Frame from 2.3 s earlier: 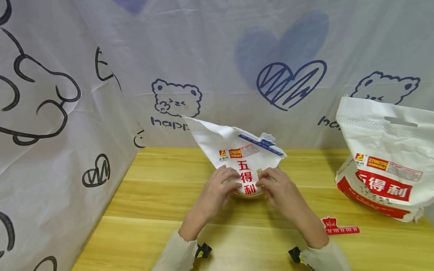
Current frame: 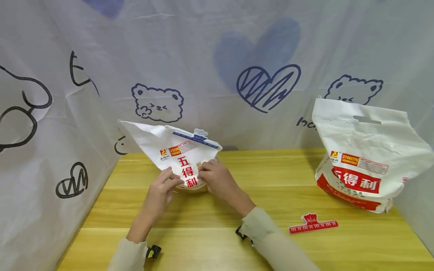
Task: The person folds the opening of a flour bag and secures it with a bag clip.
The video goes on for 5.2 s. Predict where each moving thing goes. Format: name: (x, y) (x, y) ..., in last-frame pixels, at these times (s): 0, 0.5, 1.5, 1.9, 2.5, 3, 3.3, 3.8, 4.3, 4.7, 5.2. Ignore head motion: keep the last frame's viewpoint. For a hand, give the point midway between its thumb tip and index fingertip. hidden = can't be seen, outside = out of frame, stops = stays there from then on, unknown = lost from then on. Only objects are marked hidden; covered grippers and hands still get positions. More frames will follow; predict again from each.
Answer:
white and gold flour bag with blue clip: (182, 159) (163, 154) (152, 152) stops
left hand: (180, 180) (162, 175) (151, 173) (152, 174) (169, 175) (190, 171) (208, 171) (244, 181) (275, 179) (303, 179) (329, 182)
right hand: (199, 175) (181, 172) (171, 169) (170, 171) (191, 171) (225, 173) (246, 174) (281, 177) (318, 184) (343, 184) (358, 187)

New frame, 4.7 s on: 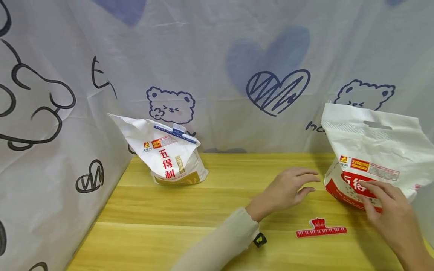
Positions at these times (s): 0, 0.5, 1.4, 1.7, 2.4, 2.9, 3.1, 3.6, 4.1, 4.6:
white and red flour bag: (373, 163) (373, 164) (372, 161) (372, 162) (367, 164) (344, 160) (333, 159) (304, 156) (281, 156) (258, 156)
left hand: (311, 182) (338, 186) (347, 183) (347, 183) (342, 184) (324, 179) (316, 178) (293, 176) (272, 176) (254, 177)
right hand: (352, 189) (368, 192) (364, 198) (366, 200) (362, 200) (346, 192) (338, 189) (314, 185) (291, 182) (272, 182)

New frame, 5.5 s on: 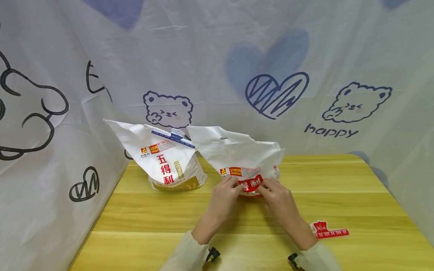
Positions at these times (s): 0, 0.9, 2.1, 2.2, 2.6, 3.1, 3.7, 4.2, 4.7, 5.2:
left hand: (237, 185) (233, 184) (238, 129) (238, 129) (241, 126) (239, 125) (238, 124) (242, 131) (246, 137) (241, 135)
right hand: (257, 187) (255, 186) (275, 146) (276, 146) (278, 145) (278, 146) (278, 149) (275, 150) (275, 153) (273, 153)

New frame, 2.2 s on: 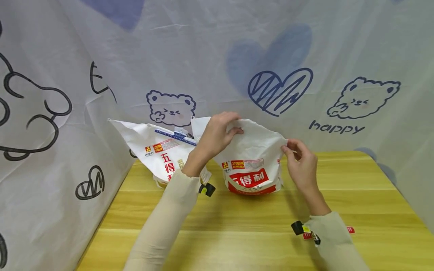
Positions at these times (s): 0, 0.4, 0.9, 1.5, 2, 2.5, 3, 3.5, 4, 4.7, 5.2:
left hand: (241, 127) (244, 124) (242, 123) (241, 122) (245, 129) (248, 135) (243, 133) (246, 132) (253, 129) stops
right hand: (279, 144) (281, 143) (282, 144) (282, 147) (279, 148) (278, 151) (276, 151) (271, 149) (274, 151) (277, 150) (284, 160)

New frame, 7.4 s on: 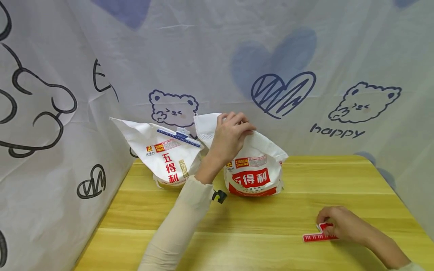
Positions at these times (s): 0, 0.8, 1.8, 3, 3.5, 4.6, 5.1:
red bag clip: (324, 235) (324, 235) (325, 213) (324, 174) (323, 163) (313, 147) (308, 145)
right hand: (313, 224) (314, 222) (318, 205) (315, 172) (314, 160) (305, 142) (302, 140)

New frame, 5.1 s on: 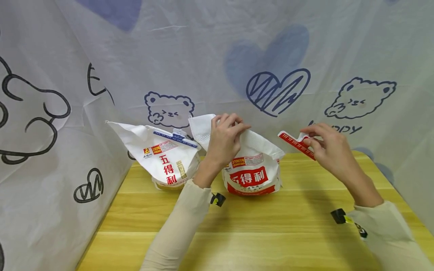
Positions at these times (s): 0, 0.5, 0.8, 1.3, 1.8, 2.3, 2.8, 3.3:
red bag clip: (298, 145) (292, 140) (285, 140) (276, 140) (269, 141) (263, 144) stops
right hand: (298, 138) (295, 134) (288, 132) (278, 132) (272, 134) (265, 135) (263, 137) (262, 138)

